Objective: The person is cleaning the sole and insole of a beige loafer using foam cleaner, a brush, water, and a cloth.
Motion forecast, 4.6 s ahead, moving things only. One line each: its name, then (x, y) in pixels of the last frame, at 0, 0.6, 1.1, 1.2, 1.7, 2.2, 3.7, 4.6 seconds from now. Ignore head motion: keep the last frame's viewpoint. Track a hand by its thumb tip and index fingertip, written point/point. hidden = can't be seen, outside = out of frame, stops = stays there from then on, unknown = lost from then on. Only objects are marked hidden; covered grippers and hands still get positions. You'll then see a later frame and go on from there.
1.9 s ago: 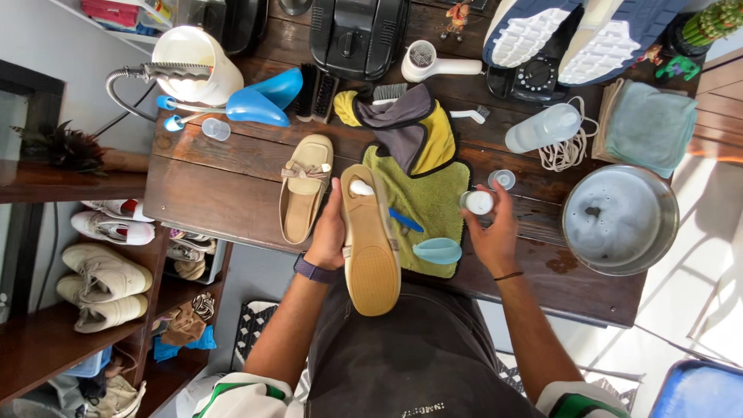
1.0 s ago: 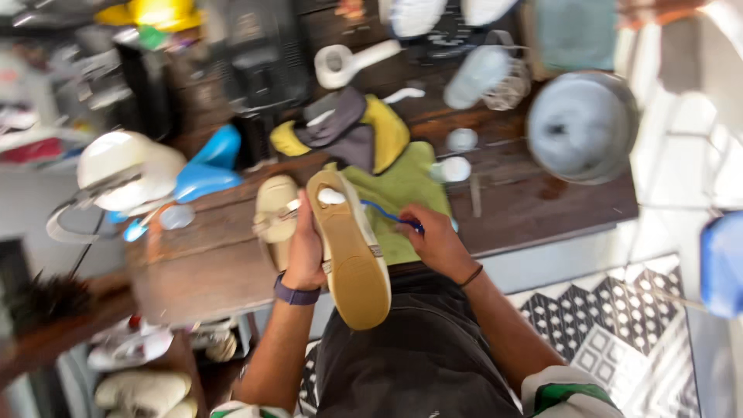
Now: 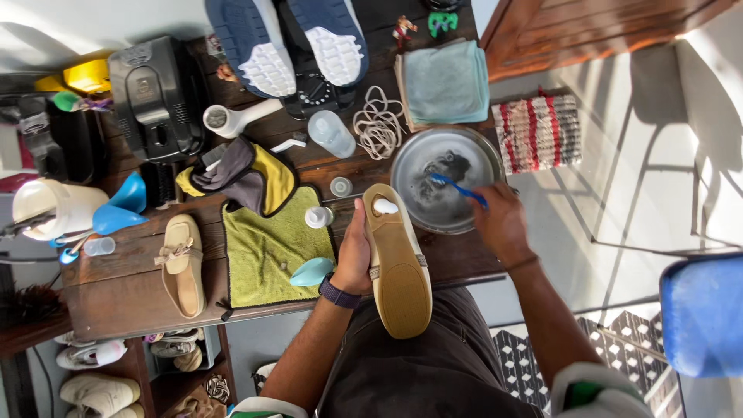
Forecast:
beige loafer: (397, 261) (356, 263) (204, 295) (190, 296) (174, 296) (192, 305) (207, 318) (219, 315)
blue toothbrush: (461, 189) (476, 216) (308, 267) (268, 280) (259, 290) (170, 275) (155, 269) (155, 283)
left hand: (359, 202)/(387, 203) (314, 208)/(343, 205) (159, 243)/(194, 241) (146, 244)/(183, 241) (134, 242)/(172, 241) (149, 243)/(187, 237) (158, 264)/(192, 256) (169, 266)/(195, 254)
right hand: (470, 200)/(475, 193) (481, 230)/(487, 225) (324, 274)/(329, 267) (291, 285)/(294, 279) (276, 296)/(281, 290) (215, 268)/(225, 266) (200, 266)/(198, 264) (201, 270)/(194, 271)

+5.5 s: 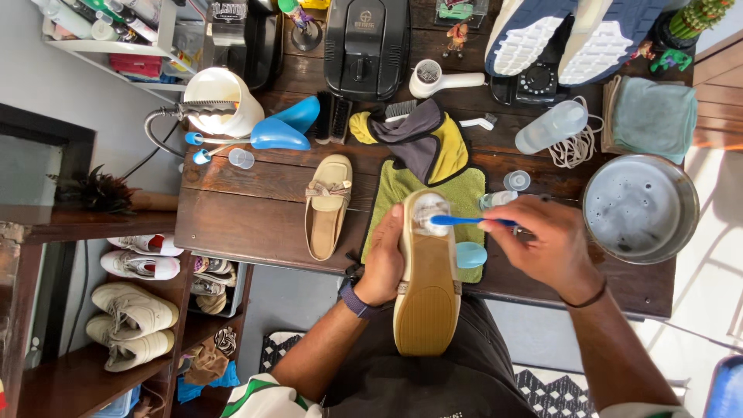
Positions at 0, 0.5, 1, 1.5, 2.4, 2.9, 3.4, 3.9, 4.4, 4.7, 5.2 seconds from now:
beige loafer: (428, 273) (424, 273) (422, 272) (417, 266) (427, 263) (428, 263) (430, 264) (432, 263) (430, 262) (450, 268) (492, 282)
blue toothbrush: (472, 221) (472, 212) (467, 204) (454, 221) (459, 213) (458, 216) (461, 216) (457, 221) (460, 224) (482, 221) (524, 217)
left hand: (392, 209)/(415, 218) (395, 210)/(419, 216) (393, 209)/(416, 211) (383, 203)/(409, 209) (391, 200)/(414, 208) (394, 200)/(416, 210) (397, 199)/(419, 209) (399, 200)/(423, 208) (402, 198)/(423, 205) (417, 200)/(440, 210) (449, 225)/(472, 227)
right hand: (479, 221)/(478, 220) (477, 210)/(476, 210) (474, 202)/(473, 200) (457, 220)/(464, 221) (463, 215)/(469, 216) (465, 216)/(467, 215) (472, 216)/(472, 213) (475, 221)/(474, 217) (479, 221)/(478, 219) (495, 219)/(496, 217) (534, 212)/(534, 211)

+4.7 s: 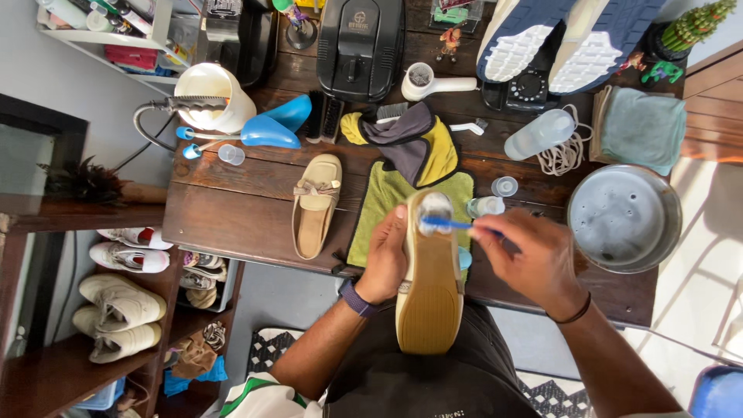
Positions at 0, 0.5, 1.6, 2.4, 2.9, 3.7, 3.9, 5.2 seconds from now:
beige loafer: (431, 272) (472, 287) (491, 277) (492, 273) (490, 278) (424, 282) (406, 277) (400, 267)
blue toothbrush: (462, 226) (503, 224) (531, 211) (531, 208) (527, 208) (465, 218) (436, 212) (445, 214)
left hand: (400, 203)/(424, 214) (432, 229)/(455, 231) (448, 223)/(470, 216) (449, 217)/(472, 211) (448, 221)/(474, 222) (393, 216)/(418, 223) (377, 212)/(399, 222) (380, 197)/(402, 211)
right hand: (475, 225)/(475, 223) (513, 219)/(513, 219) (537, 211)/(534, 209) (541, 211)/(538, 208) (535, 212)/(532, 210) (474, 218)/(474, 215) (447, 213)/(447, 211) (455, 213)/(451, 214)

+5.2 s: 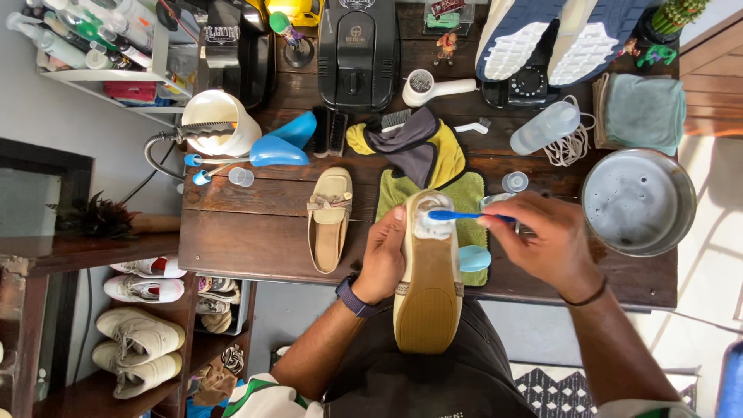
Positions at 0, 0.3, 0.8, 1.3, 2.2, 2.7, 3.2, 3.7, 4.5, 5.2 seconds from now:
beige loafer: (428, 273) (437, 274) (454, 279) (460, 289) (447, 286) (448, 285) (441, 282) (434, 279) (364, 262) (378, 262)
blue toothbrush: (471, 216) (488, 209) (502, 201) (485, 220) (481, 200) (483, 204) (472, 221) (463, 231) (436, 221) (440, 227)
left hand: (400, 206)/(424, 217) (407, 208)/(431, 220) (426, 218)/(451, 227) (436, 228)/(456, 245) (417, 226)/(445, 223) (418, 226)/(446, 230) (406, 218)/(433, 224) (401, 216)/(427, 220) (339, 198)/(361, 200) (362, 202)/(381, 205)
right hand: (480, 214)/(477, 216) (497, 205)/(497, 207) (513, 198)/(514, 194) (498, 192)/(497, 197) (495, 189)/(495, 193) (496, 197)/(495, 201) (482, 216)/(483, 211) (474, 219)/(470, 218) (449, 226)/(444, 220) (476, 217)/(487, 224)

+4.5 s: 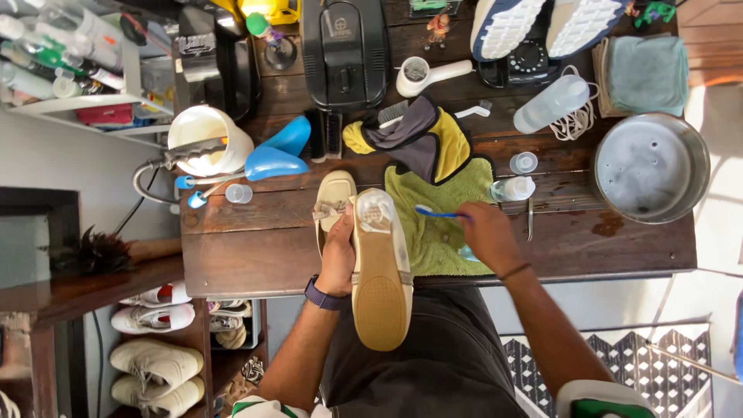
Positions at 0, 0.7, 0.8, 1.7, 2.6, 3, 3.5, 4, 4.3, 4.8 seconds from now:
beige loafer: (381, 269) (395, 267) (403, 266) (594, 271) (652, 247) (653, 253) (648, 259) (655, 254) stops
translucent squeeze bottle: (551, 104) (551, 104) (551, 104) outside outside outside outside outside outside outside
left hand: (346, 206)/(369, 205) (370, 206)/(390, 207) (381, 202)/(402, 205) (588, 195)/(595, 206) (625, 201)/(628, 206) (626, 201)/(632, 208) (621, 208)/(626, 213) (627, 210)/(632, 215) stops
right hand: (460, 218)/(454, 212) (489, 207)/(502, 213) (511, 213)/(543, 213) (689, 169)/(728, 117) outside outside outside outside outside outside

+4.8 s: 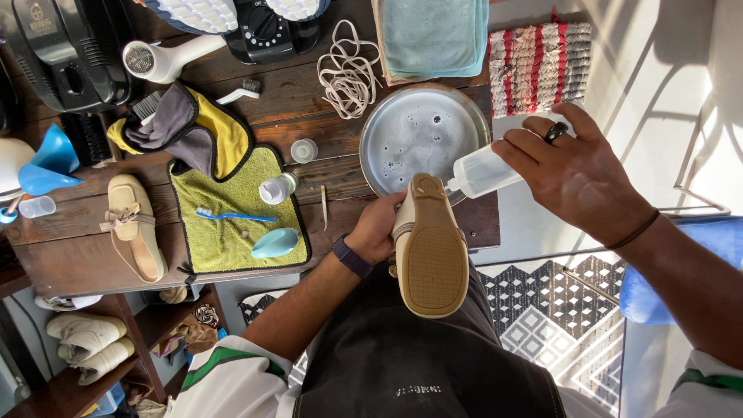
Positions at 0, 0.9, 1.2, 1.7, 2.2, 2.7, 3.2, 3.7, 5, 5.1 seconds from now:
translucent squeeze bottle: (492, 168) (495, 168) (497, 159) (489, 167) (482, 167) (488, 177) (479, 170) (478, 157) (493, 180) (494, 191)
right hand: (519, 142)/(498, 146) (535, 141)/(502, 146) (530, 131)/(505, 140) (523, 138)/(497, 145) (516, 136)/(491, 147) (528, 147)/(498, 156) (514, 137)/(491, 151) (515, 125)/(492, 141) (482, 195)/(510, 155) (475, 201)/(518, 162)

